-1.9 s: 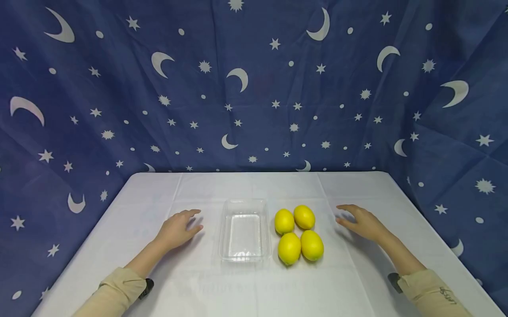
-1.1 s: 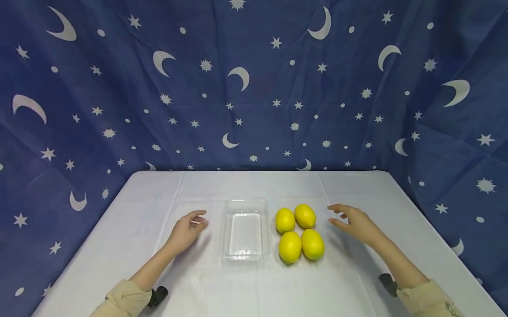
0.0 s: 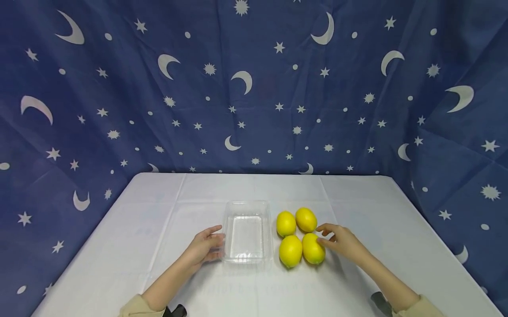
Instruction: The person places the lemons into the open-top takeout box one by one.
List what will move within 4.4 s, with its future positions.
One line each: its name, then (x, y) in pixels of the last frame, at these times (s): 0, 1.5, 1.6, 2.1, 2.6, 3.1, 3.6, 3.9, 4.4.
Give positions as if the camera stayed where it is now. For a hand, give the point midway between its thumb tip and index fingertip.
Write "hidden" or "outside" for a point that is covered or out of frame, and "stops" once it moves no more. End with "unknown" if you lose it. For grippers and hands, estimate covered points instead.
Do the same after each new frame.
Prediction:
yellow lemon: (314, 249) (314, 250) (315, 250) (317, 244) (307, 233) (292, 229) (274, 220) (270, 215) (261, 209)
right hand: (316, 237) (309, 242) (310, 242) (313, 237) (304, 226) (288, 220) (272, 213) (266, 209) (257, 203)

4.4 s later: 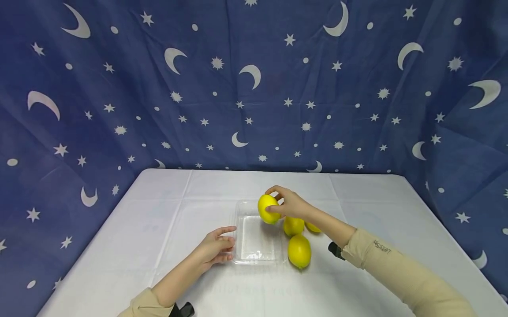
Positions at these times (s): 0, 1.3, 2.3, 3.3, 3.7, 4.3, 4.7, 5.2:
yellow lemon: (269, 209) (252, 222) stops
right hand: (265, 202) (248, 214) (251, 209) (263, 218) (276, 222) (297, 227) (303, 230) (301, 235)

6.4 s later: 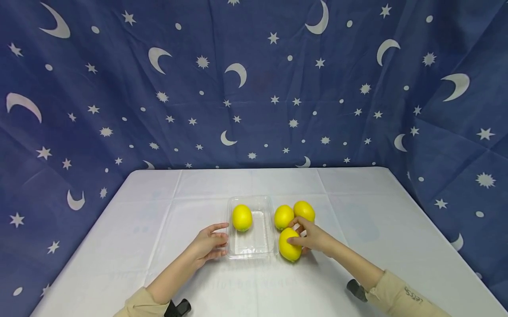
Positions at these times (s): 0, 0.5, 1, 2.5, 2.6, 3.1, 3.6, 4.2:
yellow lemon: (290, 244) (289, 245) (289, 246) (287, 219) (285, 217) (280, 208) (270, 202) (261, 204)
right hand: (288, 235) (287, 236) (286, 237) (285, 210) (284, 207) (278, 199) (268, 193) (256, 195)

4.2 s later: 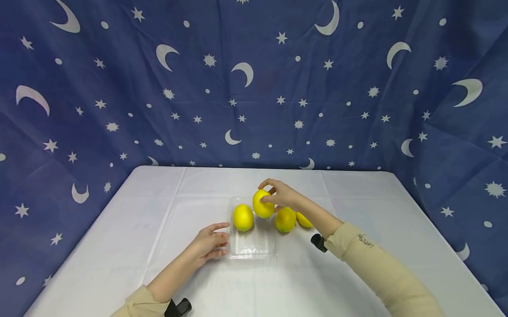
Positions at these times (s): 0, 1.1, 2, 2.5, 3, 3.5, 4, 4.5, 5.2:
right hand: (259, 196) (255, 204) (254, 208) (269, 205) (285, 202) (295, 201) (299, 204) (301, 207) (301, 210)

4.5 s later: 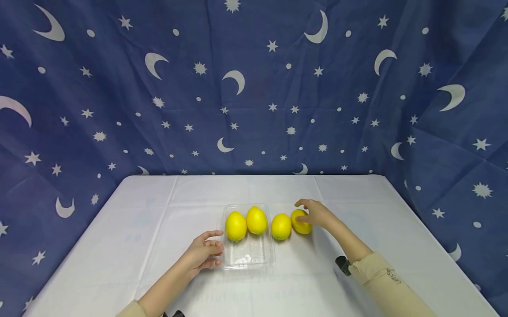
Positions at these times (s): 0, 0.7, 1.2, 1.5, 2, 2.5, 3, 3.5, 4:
yellow lemon: (302, 222) (302, 223) (301, 222) (300, 222) (301, 221) (301, 219) (291, 221) (267, 227) (250, 237)
right hand: (295, 213) (295, 216) (295, 217) (294, 217) (296, 215) (296, 212) (285, 213) (261, 220) (244, 230)

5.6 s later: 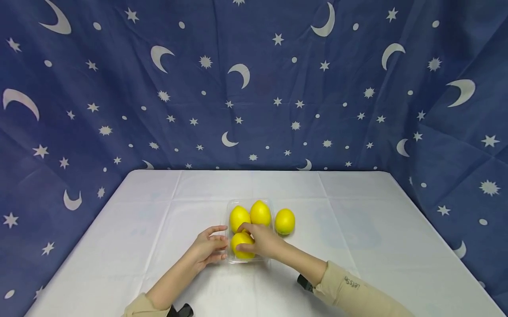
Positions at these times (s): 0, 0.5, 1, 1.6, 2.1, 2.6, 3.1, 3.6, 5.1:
right hand: (236, 242) (240, 238) (244, 238) (256, 230) (274, 221) (286, 214) (287, 210) (285, 209) (279, 213)

